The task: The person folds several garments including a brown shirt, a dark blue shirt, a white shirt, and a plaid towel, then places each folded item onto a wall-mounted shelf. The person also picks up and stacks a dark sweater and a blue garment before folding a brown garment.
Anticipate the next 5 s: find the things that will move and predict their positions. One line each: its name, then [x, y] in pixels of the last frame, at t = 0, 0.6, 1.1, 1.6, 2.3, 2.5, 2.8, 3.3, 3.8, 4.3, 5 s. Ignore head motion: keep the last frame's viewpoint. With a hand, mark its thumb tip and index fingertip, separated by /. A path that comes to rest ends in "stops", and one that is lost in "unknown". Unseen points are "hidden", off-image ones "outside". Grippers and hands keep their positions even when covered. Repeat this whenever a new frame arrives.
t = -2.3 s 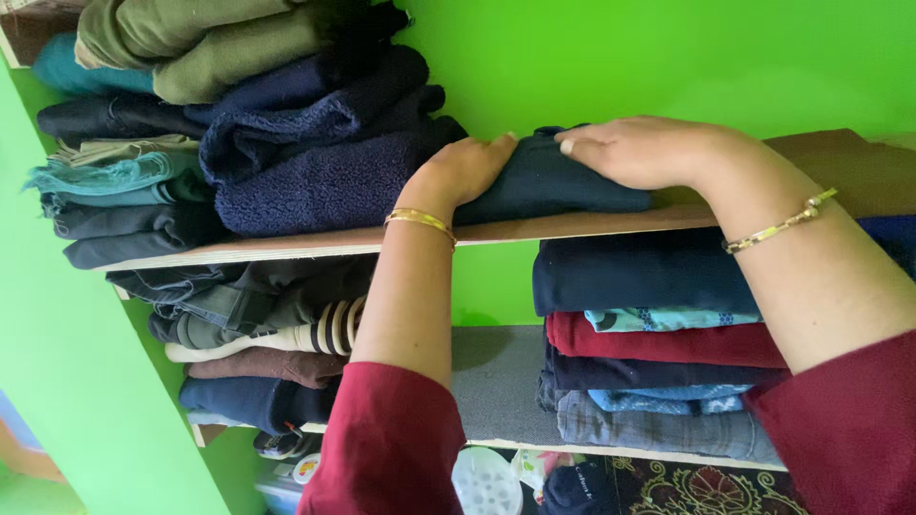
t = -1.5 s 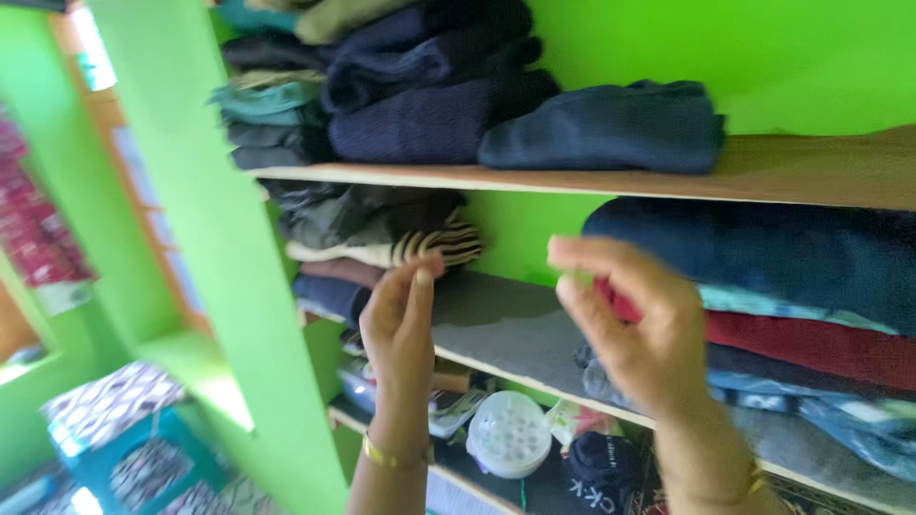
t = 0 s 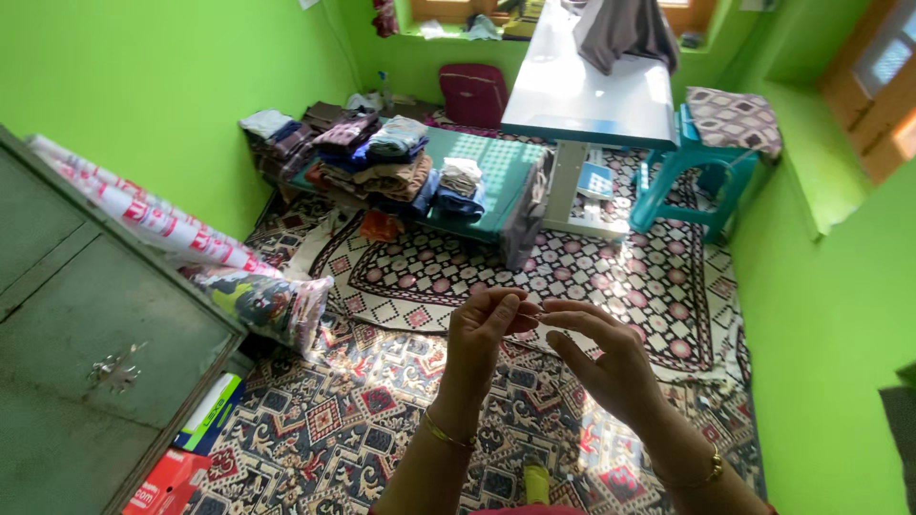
folded white and navy garment stack: [266, 124] [266, 124] [266, 124] [266, 124] [266, 124] [266, 124] [266, 124] [266, 124] [266, 124] [252, 135] [235, 103]
left hand: [511, 296]/[525, 294] [443, 193]/[452, 191] [335, 158]/[342, 157] [296, 119]/[302, 118] [259, 102]/[263, 101] [246, 103]/[251, 103] [236, 118]/[240, 119] [246, 151]/[250, 153] [260, 182]/[263, 193] [268, 175]/[261, 196] [239, 152]/[253, 162]
right hand: [547, 339]/[541, 319] [461, 206]/[452, 200] [346, 162]/[339, 157] [307, 125]/[302, 122] [268, 97]/[264, 99] [255, 100]/[253, 103] [241, 111]/[244, 116] [268, 145]/[272, 151] [282, 159]/[291, 172] [279, 159]/[294, 175] [265, 129]/[270, 140]

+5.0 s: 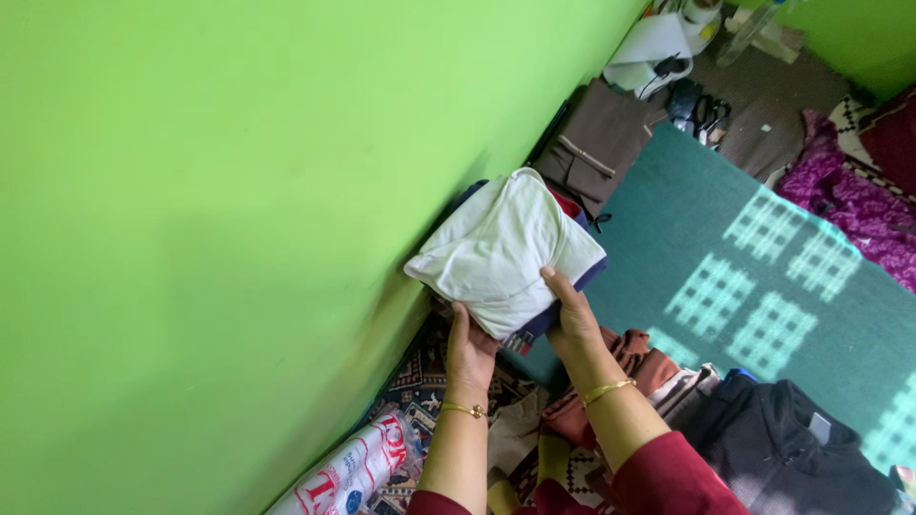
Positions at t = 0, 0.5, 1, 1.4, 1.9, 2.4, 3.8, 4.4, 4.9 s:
folded white and navy garment stack: [505, 255] [582, 376] outside outside hidden hidden hidden hidden hidden
left hand: [451, 307]/[472, 290] [432, 348]/[499, 314] outside/[597, 448] outside unknown
right hand: [548, 269]/[538, 261] [667, 347]/[627, 331] [789, 514]/[718, 468] outside unknown

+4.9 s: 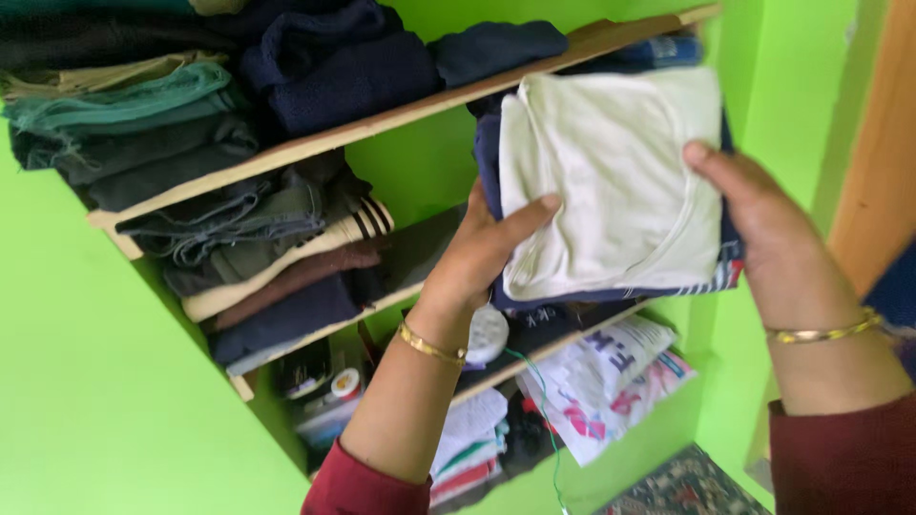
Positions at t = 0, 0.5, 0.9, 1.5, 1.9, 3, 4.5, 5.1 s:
folded white and navy garment stack: [611, 186] outside [482, 15] [487, 6] outside hidden hidden hidden
left hand: [554, 204]/[516, 165] outside [433, 4]/[391, 11] [376, 7]/outside [442, 142]/[442, 126] outside unknown
right hand: [689, 152]/[656, 150] outside outside outside [536, 114]/[529, 90] outside unknown

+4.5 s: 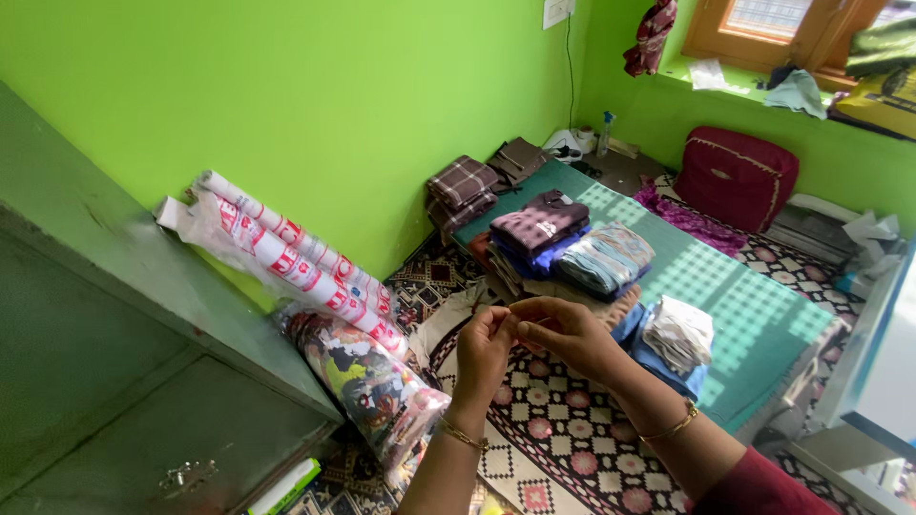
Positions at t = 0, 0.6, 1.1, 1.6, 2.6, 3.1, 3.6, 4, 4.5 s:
folded brown plaid towel: [461, 183] [461, 183] [461, 183] [461, 183] [449, 191] [448, 184] [456, 155] [468, 138] [476, 119]
left hand: [517, 316]/[523, 317] [446, 180]/[450, 182] [445, 152]/[448, 155] [430, 136]/[433, 140] [431, 195]/[421, 189] [432, 193]/[423, 193] [431, 156]/[435, 172] [446, 134]/[462, 146] [458, 109]/[477, 117]
right hand: [521, 328]/[511, 313] [447, 179]/[440, 178] [445, 147]/[441, 151] [433, 130]/[431, 136] [460, 200]/[472, 219] [450, 181]/[459, 192] [468, 146]/[470, 156] [487, 120]/[488, 133] [495, 97]/[512, 106]

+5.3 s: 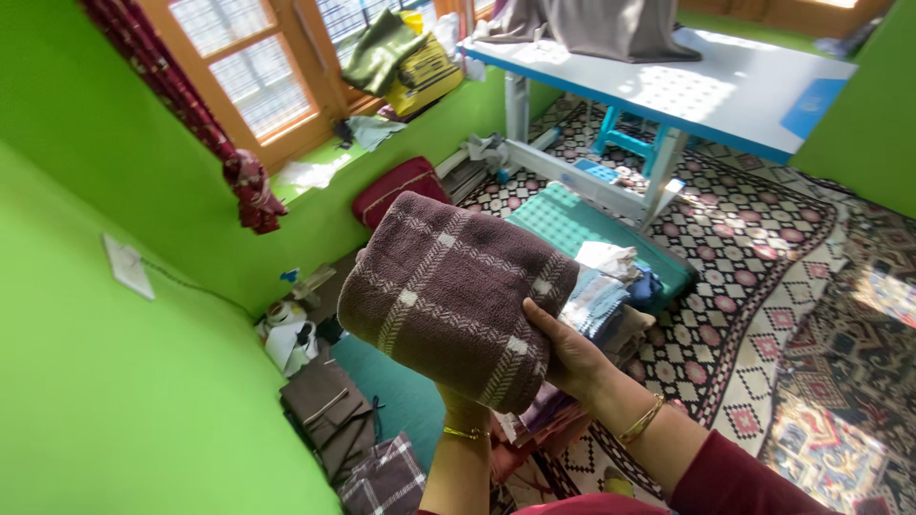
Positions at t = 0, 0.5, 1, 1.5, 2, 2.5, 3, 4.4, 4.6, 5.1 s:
folded brown plaid towel: [458, 300] [652, 257] outside outside outside outside outside outside outside outside
left hand: [454, 326]/[482, 307] [535, 279]/[558, 265] [771, 213]/[799, 218] outside outside outside outside outside outside outside
right hand: [528, 303]/[505, 300] [730, 268]/[704, 265] outside outside outside outside outside outside outside outside

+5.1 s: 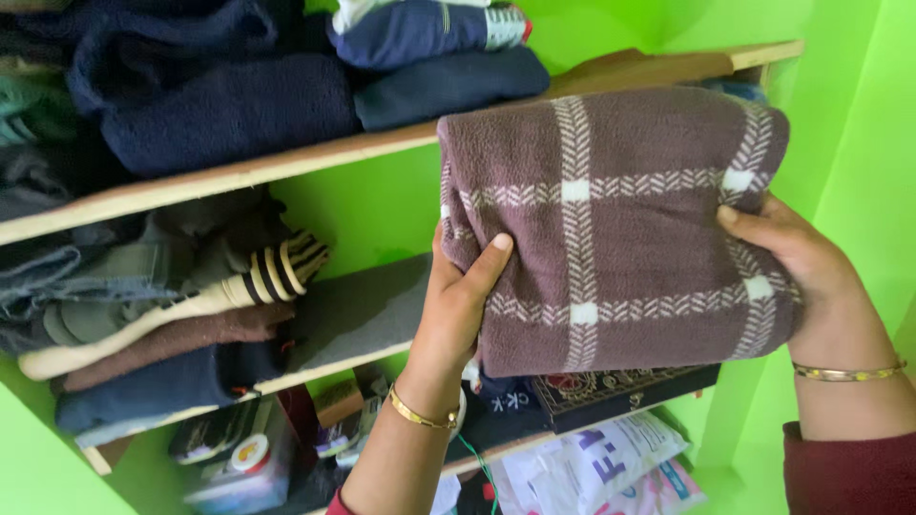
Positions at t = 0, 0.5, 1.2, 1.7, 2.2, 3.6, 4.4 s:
folded brown plaid towel: [613, 229] [625, 90] [630, 51] [590, 132] [605, 165] [709, 114] hidden
left hand: [503, 239]/[484, 196] [511, 111]/[479, 67] [538, 25]/[525, 15] [510, 111]/[483, 122] [522, 122]/[506, 125] [469, 280]/[443, 256] outside
right hand: [724, 213]/[702, 178] [741, 60]/[734, 3] [698, 16]/[689, 15] [638, 100]/[652, 88] [623, 120]/[633, 98] [583, 241]/[572, 214] outside

